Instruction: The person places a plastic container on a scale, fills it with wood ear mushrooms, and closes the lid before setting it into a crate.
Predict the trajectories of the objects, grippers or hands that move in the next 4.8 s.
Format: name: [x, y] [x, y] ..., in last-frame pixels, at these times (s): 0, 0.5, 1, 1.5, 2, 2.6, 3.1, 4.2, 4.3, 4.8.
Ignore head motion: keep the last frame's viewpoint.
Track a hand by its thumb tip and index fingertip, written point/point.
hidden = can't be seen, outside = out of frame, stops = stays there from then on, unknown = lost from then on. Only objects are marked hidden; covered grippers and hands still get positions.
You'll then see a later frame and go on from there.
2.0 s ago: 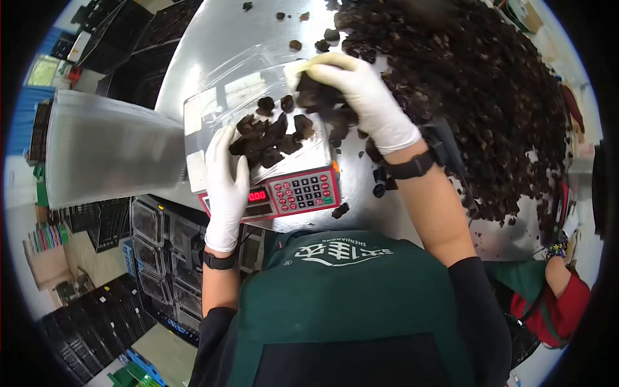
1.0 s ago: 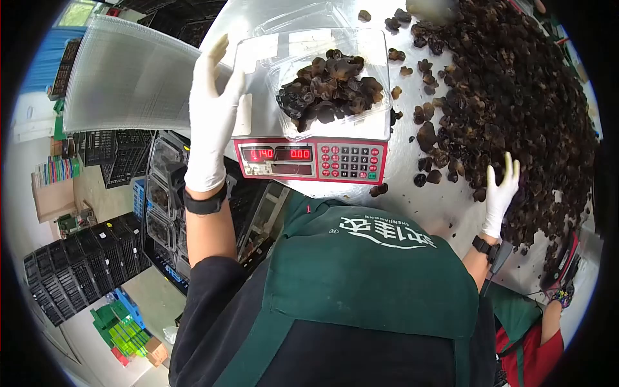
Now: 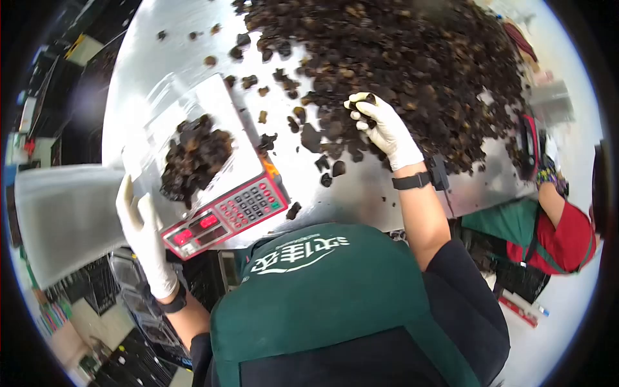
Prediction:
clear plastic clamshell container: [189, 147] [189, 147] [189, 147] [189, 147] [189, 147] [189, 147] [193, 140] [213, 156] [212, 157] [163, 292]
small handful of wood ear mushrooms: [366, 109] [181, 159] hidden hidden hidden hidden hidden hidden hidden hidden
small handful of wood ear mushrooms: hidden hidden hidden [360, 133] [223, 104] [187, 140] hidden hidden hidden hidden
left hand: [145, 197]/[128, 177] [172, 192]/[152, 164] [124, 199]/[105, 180] [127, 158]/[113, 140] [133, 168]/[120, 149] [121, 166]/[110, 149] [126, 146]/[102, 132] [190, 240]/[166, 214] [191, 244]/[169, 215] [171, 343]/[158, 325]
right hand: [359, 104]/[352, 98] [187, 170]/[162, 144] [356, 139]/[353, 114] [357, 117]/[353, 111] [224, 83]/[208, 92] [207, 108]/[193, 98] [279, 117]/[267, 110] [246, 167]/[244, 163] [245, 175]/[242, 169] [186, 289]/[176, 267]

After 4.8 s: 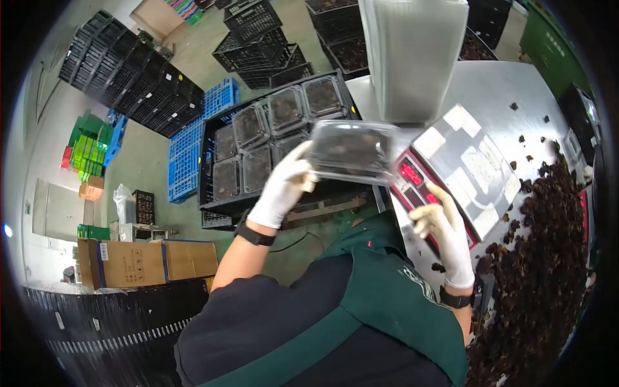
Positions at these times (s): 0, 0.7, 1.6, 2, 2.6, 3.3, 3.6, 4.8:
clear plastic clamshell container: hidden hidden hidden [480, 166] [478, 166] [480, 181] [482, 181] [486, 181]
small handful of wood ear mushrooms: hidden hidden [484, 330] [483, 326] [507, 305] [495, 209] stops
left hand: [306, 163]/[312, 142] [278, 87]/[276, 76] outside [468, 191]/[478, 191] [461, 204]/[470, 204] [465, 211]/[476, 209] [466, 209]/[477, 208] [474, 198]/[493, 189]
right hand: [433, 206]/[430, 187] [472, 282]/[474, 270] [474, 332]/[491, 329] [487, 322]/[486, 326] [513, 292]/[513, 297] [515, 269]/[531, 268] [501, 270]/[526, 263] [557, 213]/[542, 197]

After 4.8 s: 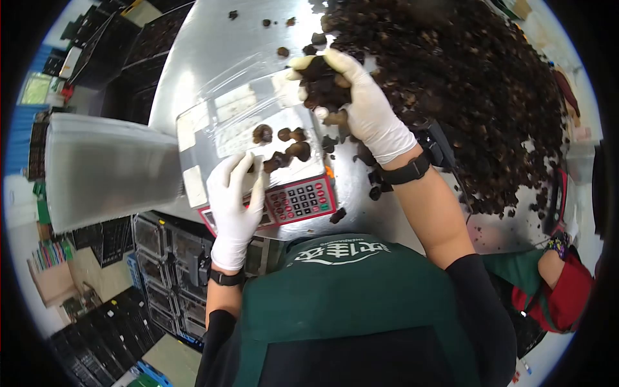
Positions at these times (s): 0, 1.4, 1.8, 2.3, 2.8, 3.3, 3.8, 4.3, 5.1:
handful of wood ear mushrooms: [324, 85] [262, 152] [262, 152] [262, 152] hidden hidden hidden hidden hidden
handful of wood ear mushrooms: hidden [411, 98] [430, 117] [385, 99] [260, 147] [268, 143] [269, 150] [277, 144] [271, 143]
left hand: [255, 180]/[250, 155] [262, 174]/[238, 138] [264, 174]/[241, 138] [260, 179]/[232, 143] [263, 178]/[217, 141] [241, 146]/[237, 120] [245, 153]/[240, 144] [246, 157]/[234, 133] [282, 139]/[276, 119]
right hand: [331, 49]/[294, 70] [412, 100]/[416, 91] [443, 93]/[428, 96] [396, 74]/[369, 78] [237, 166]/[229, 138] [270, 120]/[267, 116] [264, 132]/[266, 125] [272, 120]/[279, 114] [462, 233]/[467, 232]

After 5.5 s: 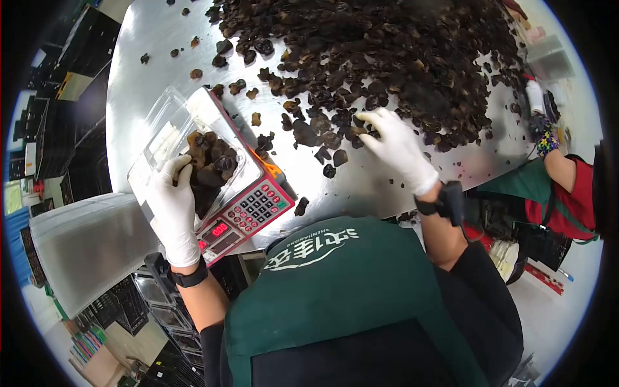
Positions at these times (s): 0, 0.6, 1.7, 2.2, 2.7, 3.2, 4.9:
clear plastic clamshell container: [195, 155] [195, 155] [195, 155] [195, 155] [197, 156] [193, 175] [185, 295]
few wood ear mushroom pieces: hidden [341, 94] [233, 97] [211, 108] [356, 92] [310, 128] [309, 161]
left hand: [187, 167]/[186, 156] [157, 191]/[143, 175] [141, 239]/[130, 228] [139, 222]/[132, 209] [145, 158]/[128, 157] [156, 233]/[149, 209] [132, 340]/[123, 336]
right hand: [364, 136]/[361, 117] [335, 85]/[332, 82] [209, 120]/[200, 116] [180, 136]/[177, 132] [338, 81]/[325, 77] [285, 109]/[272, 128] [269, 168]/[270, 178]

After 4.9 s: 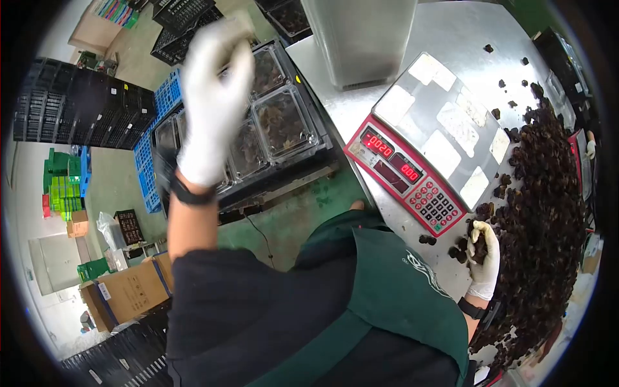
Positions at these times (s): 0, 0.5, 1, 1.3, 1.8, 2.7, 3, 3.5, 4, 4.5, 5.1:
clear plastic clamshell container: hidden hidden hidden [453, 154] [464, 137] stops
few wood ear mushroom pieces: [479, 246] [484, 235] [489, 222] [493, 214] [465, 148] [465, 148] [465, 148] [465, 148] [465, 148] [465, 148] hidden
handful of wood ear mushrooms: hidden hidden hidden hidden hidden hidden hidden [520, 227] [517, 207] [524, 207] [483, 151]

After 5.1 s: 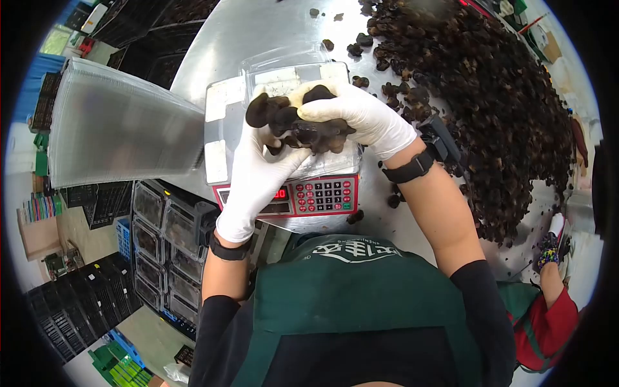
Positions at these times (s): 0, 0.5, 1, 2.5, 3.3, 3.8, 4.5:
handful of wood ear mushrooms: [300, 124] [289, 137] [307, 135] stops
wood ear mushroom piece: hidden [248, 144] [358, 198] [435, 235] hidden hidden hidden
wood ear mushroom piece: hidden hidden hidden hidden [425, 160] [428, 180] [414, 219]
small dark mushroom piece: hidden hidden [282, 55] [272, 52] [275, 111] hidden hidden
left hand: [301, 148]/[268, 96] [255, 147]/[255, 132] [343, 202]/[354, 185] [265, 57]/[274, 47] [272, 113]/[278, 103] [297, 136]/[303, 125] [401, 188]/[416, 201]
right hand: [301, 112]/[286, 103] [308, 154]/[286, 118] [365, 191]/[342, 174] [440, 238]/[434, 233] [426, 175]/[427, 162] [436, 180]/[425, 178] [420, 219]/[423, 210]

